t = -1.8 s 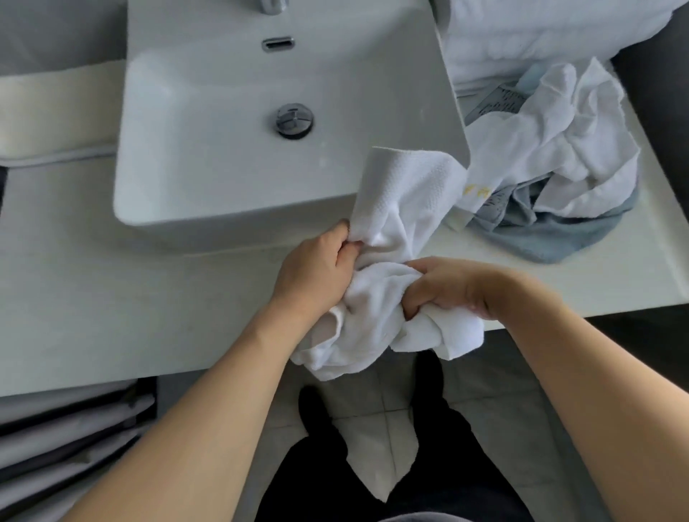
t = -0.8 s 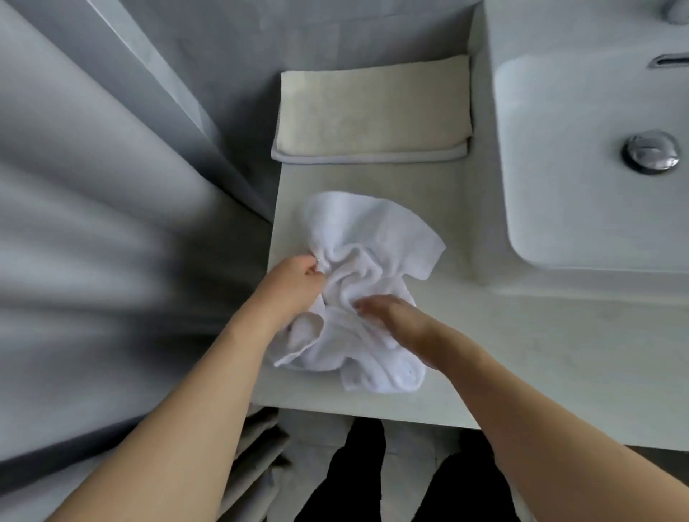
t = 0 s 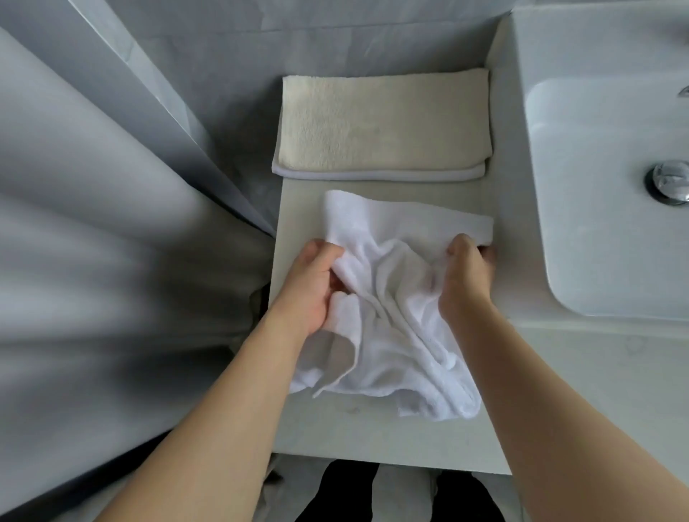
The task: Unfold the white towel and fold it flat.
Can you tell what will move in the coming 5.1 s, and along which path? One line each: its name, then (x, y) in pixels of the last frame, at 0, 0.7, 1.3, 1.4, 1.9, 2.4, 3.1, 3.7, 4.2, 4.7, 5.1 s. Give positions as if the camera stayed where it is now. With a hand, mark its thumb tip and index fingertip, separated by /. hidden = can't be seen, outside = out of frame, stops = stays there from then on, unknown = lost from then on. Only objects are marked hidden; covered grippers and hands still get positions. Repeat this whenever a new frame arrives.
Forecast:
white towel: (390, 301) (381, 214) (390, 198) (391, 196) (389, 190) (389, 194) (388, 192) (382, 192) (378, 190) (378, 188) (384, 190)
left hand: (346, 250)/(343, 253) (263, 124)/(273, 98) (307, 125)/(308, 110) (308, 126)/(309, 112) (312, 123)/(311, 113) (311, 123)/(310, 114) (312, 123)/(311, 114) (314, 121)/(313, 112) (331, 168)/(331, 189) (341, 159)/(341, 195) (357, 163)/(342, 177)
right hand: (453, 246)/(461, 242) (478, 122)/(489, 105) (422, 122)/(429, 104) (438, 116)/(466, 93) (445, 109)/(438, 114) (456, 103)/(471, 97) (474, 85)/(470, 65) (392, 130)/(400, 105) stops

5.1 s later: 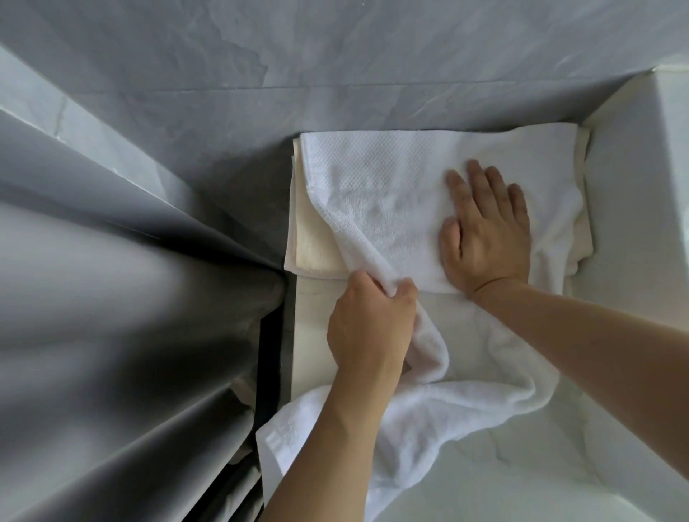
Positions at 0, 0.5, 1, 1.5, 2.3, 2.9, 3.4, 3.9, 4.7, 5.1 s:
white towel: (441, 307) (421, 303) (420, 299) (427, 298) (422, 301) (420, 302) (420, 305) (424, 300) (424, 308) (408, 316)
left hand: (405, 273)/(383, 289) (305, 294)/(297, 286) (390, 310)/(369, 247) (397, 303)/(368, 241) (398, 302)/(369, 241) (310, 274)/(302, 262) (321, 271)/(325, 275) (402, 310)/(399, 286) (429, 385)/(430, 336) (393, 425)/(384, 375)
right hand: (454, 216)/(459, 171) (454, 215)/(460, 170) (453, 214)/(460, 171) (497, 246)/(503, 204) (527, 326)/(538, 312) (526, 329)/(532, 325) (525, 331)/(531, 322) (529, 324)/(532, 321) (535, 316)/(540, 313) (540, 313)/(552, 297)

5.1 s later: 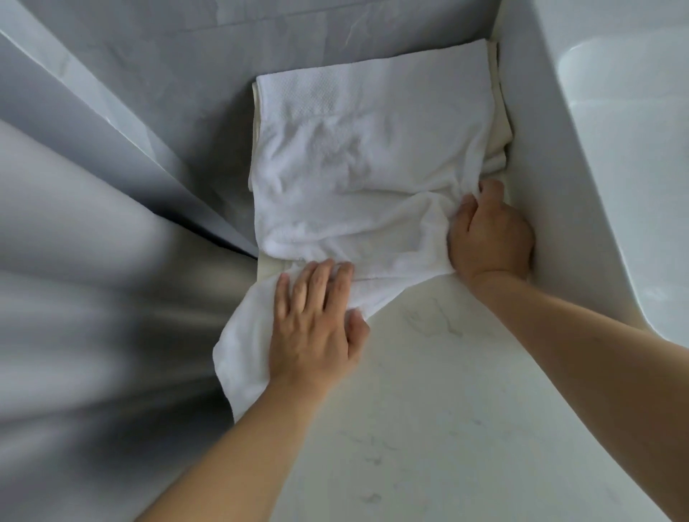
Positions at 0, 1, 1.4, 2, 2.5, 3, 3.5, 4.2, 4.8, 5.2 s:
white towel: (355, 210) (365, 249) (378, 338) (377, 358) (383, 369) (397, 364) (411, 375) (403, 340) (396, 350) (402, 325)
left hand: (349, 311)/(339, 268) (303, 301)/(281, 291) (441, 473)/(435, 462) (290, 363)/(266, 355) (293, 351)/(249, 322) (379, 357)/(350, 306) (374, 356)/(347, 307) (377, 361)/(345, 310) (343, 469)/(293, 413) (388, 301)/(379, 256)
right hand: (474, 195)/(486, 185) (456, 301)/(459, 255) (491, 292)/(488, 248) (486, 300)/(527, 257) (473, 364)/(443, 350) (493, 391)/(481, 372) outside (477, 369)/(472, 330) (470, 356)/(473, 292) (485, 355)/(488, 304)

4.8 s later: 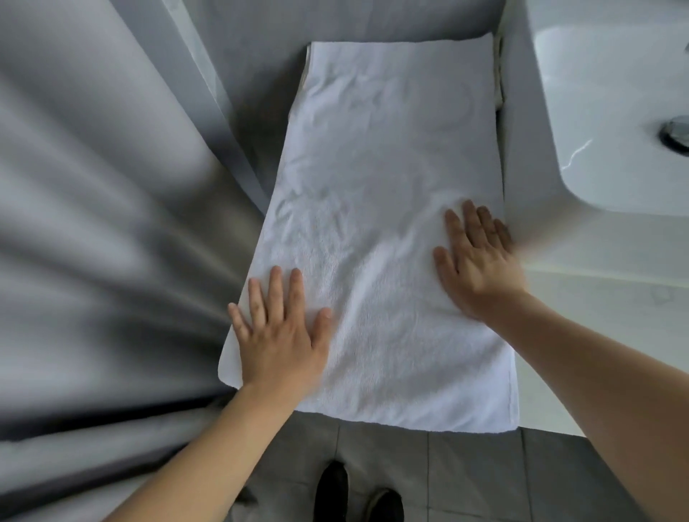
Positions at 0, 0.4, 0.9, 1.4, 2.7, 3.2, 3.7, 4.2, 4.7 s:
white towel: (382, 231) (391, 230) (401, 227) (387, 217) (373, 235) (384, 231) (383, 229) (383, 231) (379, 227)
left hand: (323, 309)/(291, 268) (383, 209)/(382, 176) (483, 149)/(494, 125) (335, 263)/(319, 226) (302, 279)/(291, 254) (353, 241)/(344, 203) (351, 206)/(346, 172) (347, 225)/(342, 191) (353, 409)/(354, 386)
right hand: (441, 248)/(453, 209) (453, 251)/(464, 223) (457, 250)/(460, 225) (457, 248)/(461, 220) (427, 245)/(401, 216) (419, 212)/(419, 179) (417, 211)/(421, 176) (423, 211)/(427, 181) (423, 345)/(436, 345)

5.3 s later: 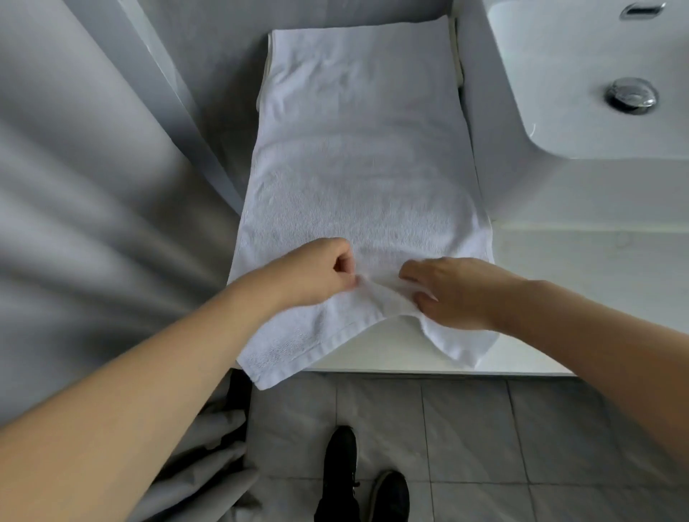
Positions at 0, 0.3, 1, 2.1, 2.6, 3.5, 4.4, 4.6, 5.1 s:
white towel: (364, 194) (362, 186) (361, 170) (367, 127) (372, 113) (375, 108) (367, 96) (366, 88) (362, 98)
left hand: (356, 277)/(349, 275) (364, 330)/(357, 299) (366, 276)/(348, 277) (260, 53)/(262, 67) (268, 32)/(271, 51) (282, 28)/(283, 42) (287, 66)/(287, 88) (289, 86)/(296, 98) (268, 114)/(276, 137)
right hand: (411, 292)/(405, 287) (408, 281)/(408, 283) (378, 305)/(413, 290) (448, 52)/(445, 53) (444, 39)/(447, 33) (424, 15)/(425, 17) (344, 57)/(335, 45) stops

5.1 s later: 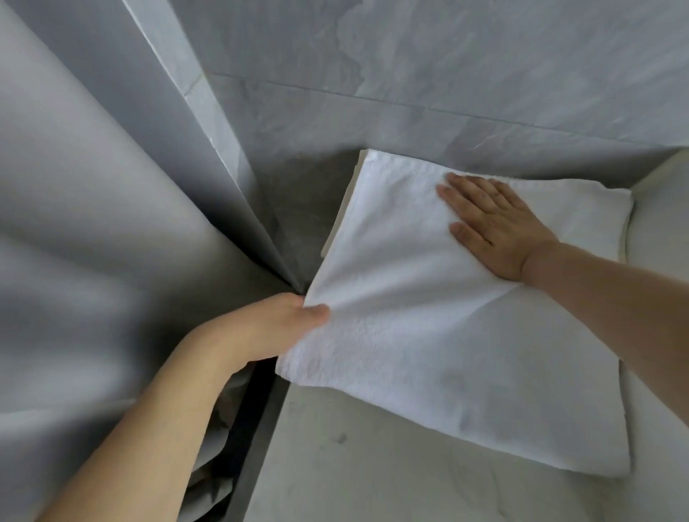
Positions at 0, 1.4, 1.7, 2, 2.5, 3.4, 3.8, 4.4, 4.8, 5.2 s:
left hand: (332, 304)/(336, 323) (528, 384)/(524, 385) (547, 420)/(537, 413) (558, 416)/(544, 412) (570, 434)/(567, 439) (464, 329)/(458, 270) (472, 331)/(463, 268) (423, 214)/(410, 172) (441, 294)/(447, 245) (440, 294)/(446, 244)
right hand: (455, 222)/(444, 186) (447, 237)/(439, 186) (447, 235)/(439, 186) (459, 229)/(443, 186) (481, 225)/(461, 189) (515, 218)/(527, 206) (533, 235)/(555, 203) (540, 234)/(558, 205) (546, 237)/(561, 206) (512, 336)/(527, 294)

